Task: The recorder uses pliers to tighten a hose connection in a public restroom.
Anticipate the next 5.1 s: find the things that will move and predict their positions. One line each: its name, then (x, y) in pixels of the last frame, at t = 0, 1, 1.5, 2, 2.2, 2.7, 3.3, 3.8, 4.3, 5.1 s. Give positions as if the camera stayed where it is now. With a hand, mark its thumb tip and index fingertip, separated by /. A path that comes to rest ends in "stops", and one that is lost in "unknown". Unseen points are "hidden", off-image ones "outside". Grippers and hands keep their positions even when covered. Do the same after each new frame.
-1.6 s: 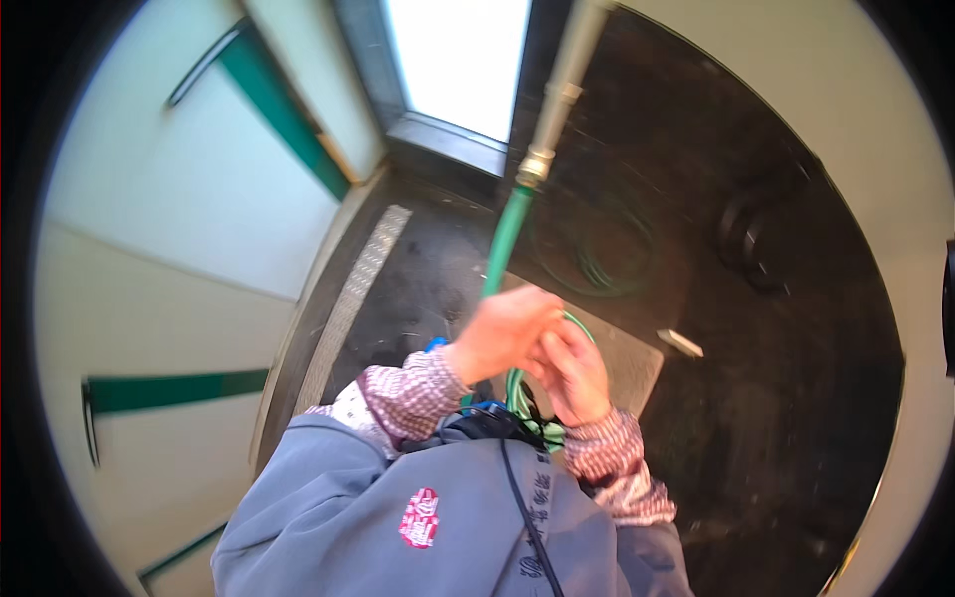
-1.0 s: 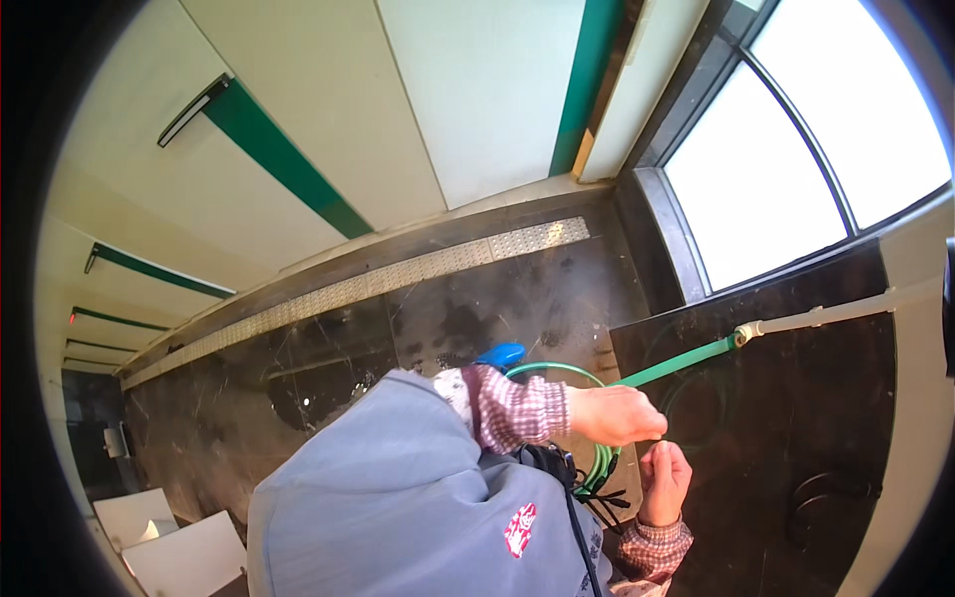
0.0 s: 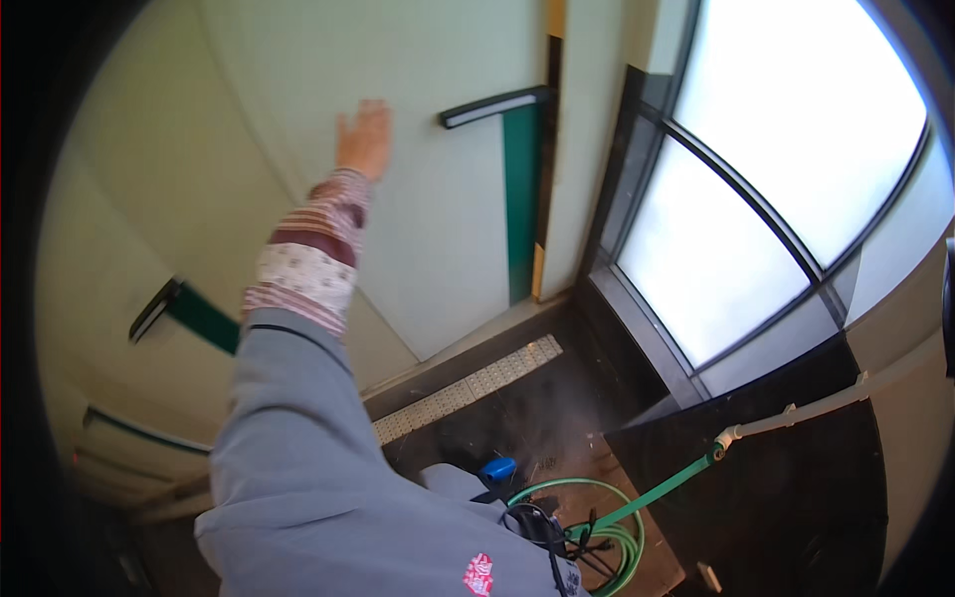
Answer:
thin bent metal wire: (648, 554) (642, 578) (627, 575) hidden hidden hidden hidden (357, 450) (299, 442) hidden
white stall door with green stripe: (418, 172) (371, 170) (360, 183) hidden hidden hidden hidden (475, 164) stops
white stall door with green stripe: (149, 351) (149, 351) (149, 351) (149, 351) (149, 351) (161, 335) (170, 321) (143, 329) stops
left hand: (379, 133)/(382, 106) (332, 130)/(328, 123) (333, 136)/(332, 138) (289, 282)/(290, 259) (175, 294)/(160, 280) (152, 263)/(142, 251) (155, 285)/(157, 285) (319, 446)/(334, 431) (294, 444)/(300, 428) (90, 401)/(83, 397)
right hand: outside (642, 580)/(628, 584) (629, 573)/(615, 579) (622, 549)/(609, 556) (598, 539)/(588, 544) (547, 536)/(540, 541) (459, 550)/(447, 558) (354, 457)/(362, 469) (296, 449)/(304, 455) (245, 429)/(255, 435)

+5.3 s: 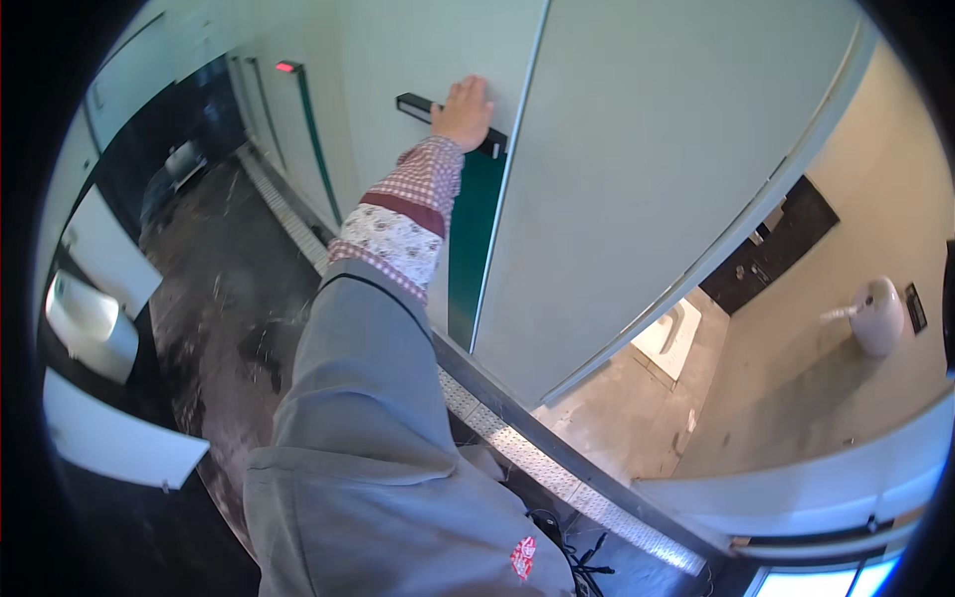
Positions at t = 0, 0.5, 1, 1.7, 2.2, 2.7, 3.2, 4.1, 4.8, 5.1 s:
white stall door with green stripe: (403, 149) (445, 180) (458, 153) (425, 124) (331, 121) stops
white stall door with green stripe and red-lit handle: (291, 134) (291, 134) (291, 134) (291, 134) (291, 134) (291, 134) (283, 79) (315, 70) (263, 54) (263, 54)
left hand: (489, 106)/(480, 82) (509, 87)/(515, 67) (513, 62)/(522, 51) (422, 71)/(425, 66) (335, 110)/(345, 100) (281, 67)/(283, 56) (309, 49)/(312, 37) (338, 33)/(343, 26) (247, 79)/(251, 75) (238, 65)/(240, 60)
right hand: outside outside outside outside/(366, 593) (391, 563)/(374, 555) (394, 373)/(381, 373) (315, 328)/(307, 329) (195, 322)/(195, 314) (223, 255)/(222, 258) (243, 221)/(242, 225)

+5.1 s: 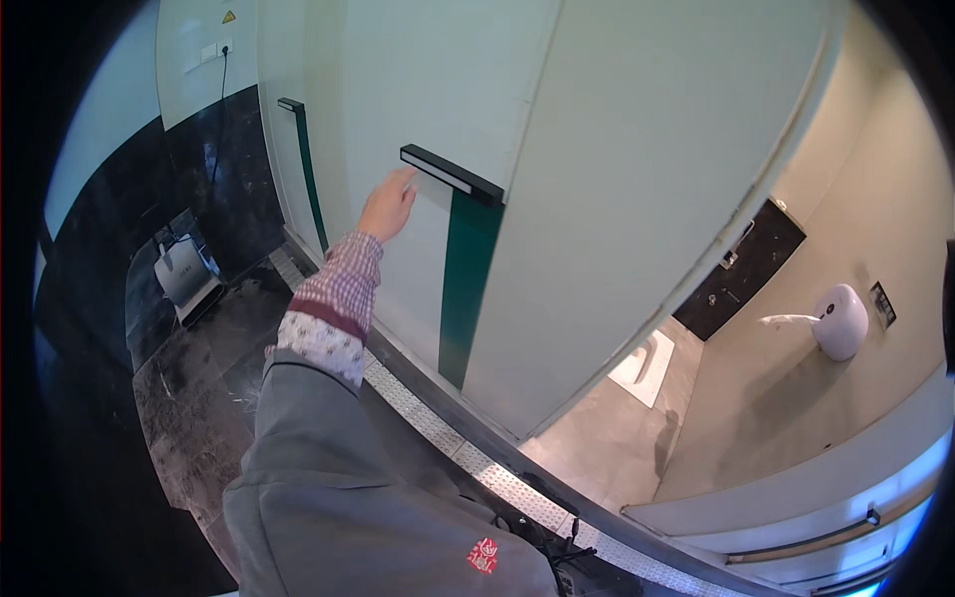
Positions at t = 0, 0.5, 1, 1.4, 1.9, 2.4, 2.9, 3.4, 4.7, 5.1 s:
white stall door with green stripe: (403, 246) (422, 186) (431, 194) (433, 175) (418, 165) (396, 169) stops
left hand: (415, 190)/(417, 171) (428, 113)/(426, 84) (457, 103)/(457, 82) (440, 107)/(440, 92) (430, 108)/(431, 98) (375, 112)/(379, 101) (321, 103)/(324, 95) (292, 88)/(293, 82) (302, 87)/(305, 75) (257, 235)/(261, 239)
right hand: outside outside outside outside (360, 590)/(349, 579) outside/(343, 593) (336, 592)/(324, 582) (286, 524)/(277, 513) (192, 455)/(190, 445) (174, 373)/(172, 373)

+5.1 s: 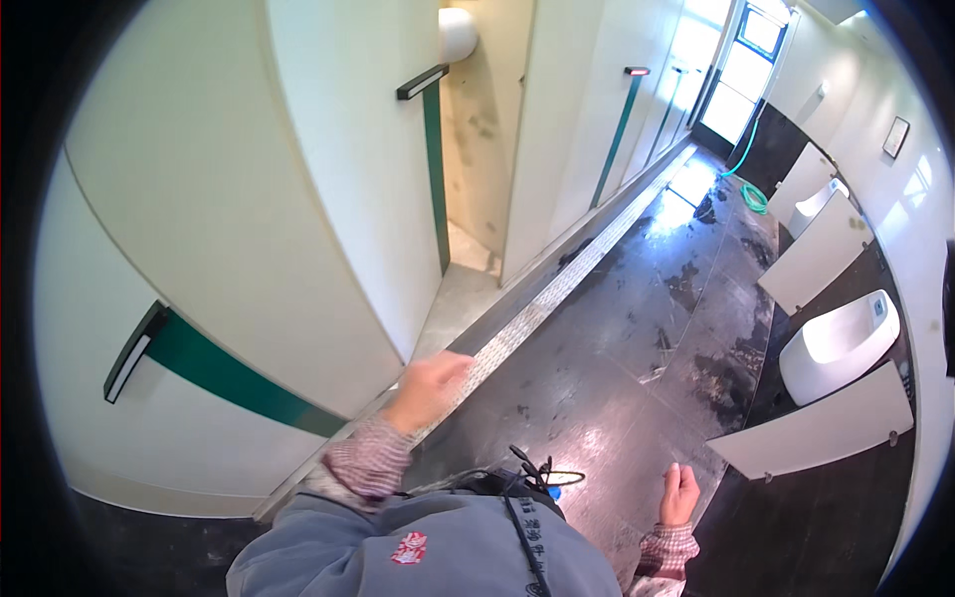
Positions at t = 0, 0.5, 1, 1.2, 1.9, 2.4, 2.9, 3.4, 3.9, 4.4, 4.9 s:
thin bent metal wire: hidden (731, 370) (775, 257) (790, 229) (776, 181) (772, 148) (757, 126) (754, 109) (754, 104) (748, 100) (750, 108)
left hand: (465, 373)/(470, 363) (720, 368)/(716, 368) (756, 234)/(758, 237) (779, 215)/(781, 211) (773, 177)/(773, 179) (768, 145)/(769, 149) (755, 125)/(756, 128) (751, 107)/(752, 110) (750, 102)/(750, 104) (746, 99)/(746, 99) (749, 107)/(749, 109)
right hand: (674, 465)/(669, 478) (731, 377)/(735, 383) (782, 262)/(778, 268) (798, 241)/(793, 244) (778, 185)/(781, 188) (775, 151)/(778, 151) (759, 127)/(762, 128) (755, 111)/(759, 112) stops

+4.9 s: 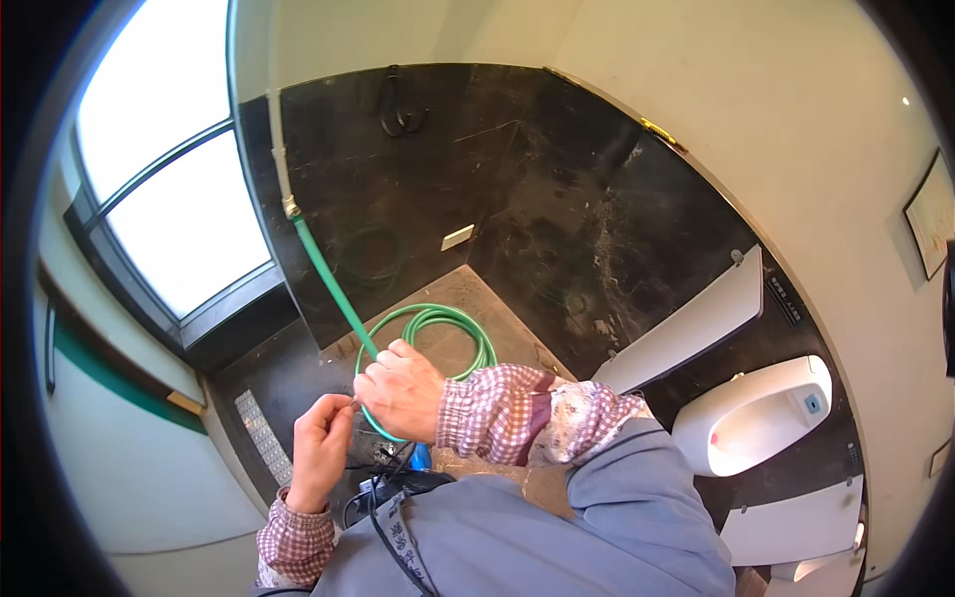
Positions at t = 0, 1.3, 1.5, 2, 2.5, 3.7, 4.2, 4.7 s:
thin bent metal wire: (357, 403) (322, 230) (314, 238) (313, 232) (310, 228) (302, 241) (301, 249) (298, 239)
left hand: (350, 411)/(357, 413) (289, 263)/(286, 251) (298, 251)/(294, 234) (310, 240)/(302, 244) (307, 239)/(300, 243) (303, 226)/(300, 239) stops
right hand: (366, 400)/(376, 394) (332, 229)/(341, 232) (320, 233)/(330, 237) (316, 225)/(327, 232) (308, 217)/(320, 231) (289, 249)/(301, 241) (295, 254)/(294, 258) (306, 232)/(305, 237)

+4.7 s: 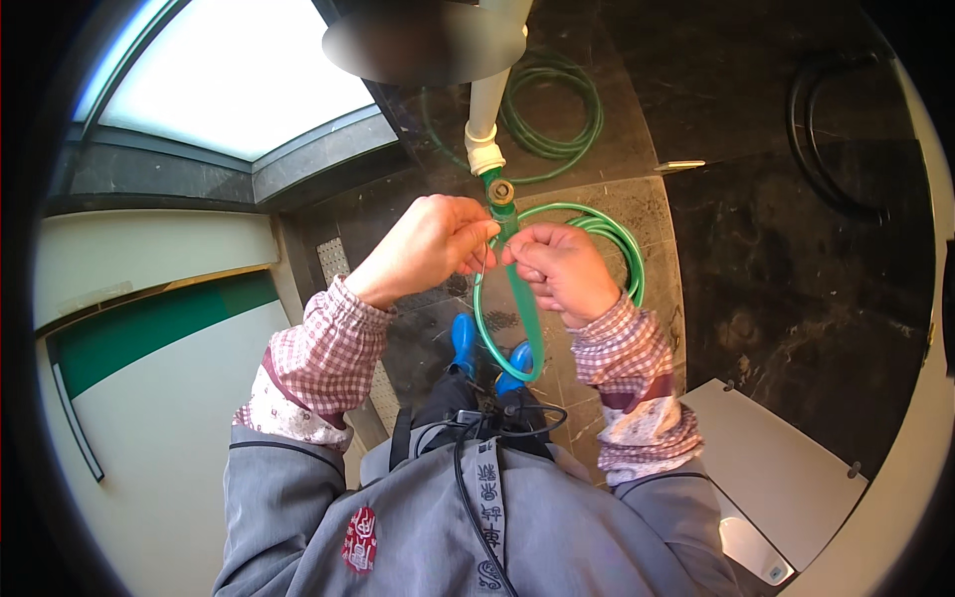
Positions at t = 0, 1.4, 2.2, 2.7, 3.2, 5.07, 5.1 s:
thin bent metal wire: (491, 251) (506, 241) (500, 236) (497, 234) hidden (509, 217) (510, 218)
left hand: (493, 228)/(490, 242) (487, 233)/(485, 250) (488, 248)/(480, 250) (504, 254)/(494, 266) (511, 253)/(523, 262) (476, 219)/(476, 204) (480, 224)/(480, 208)
right hand: (512, 245)/(509, 257) (511, 275)/(528, 249) (507, 224)/(517, 216) (505, 226)/(499, 212) (482, 233)/(482, 221) (518, 228)/(519, 202) (518, 228)/(518, 203)

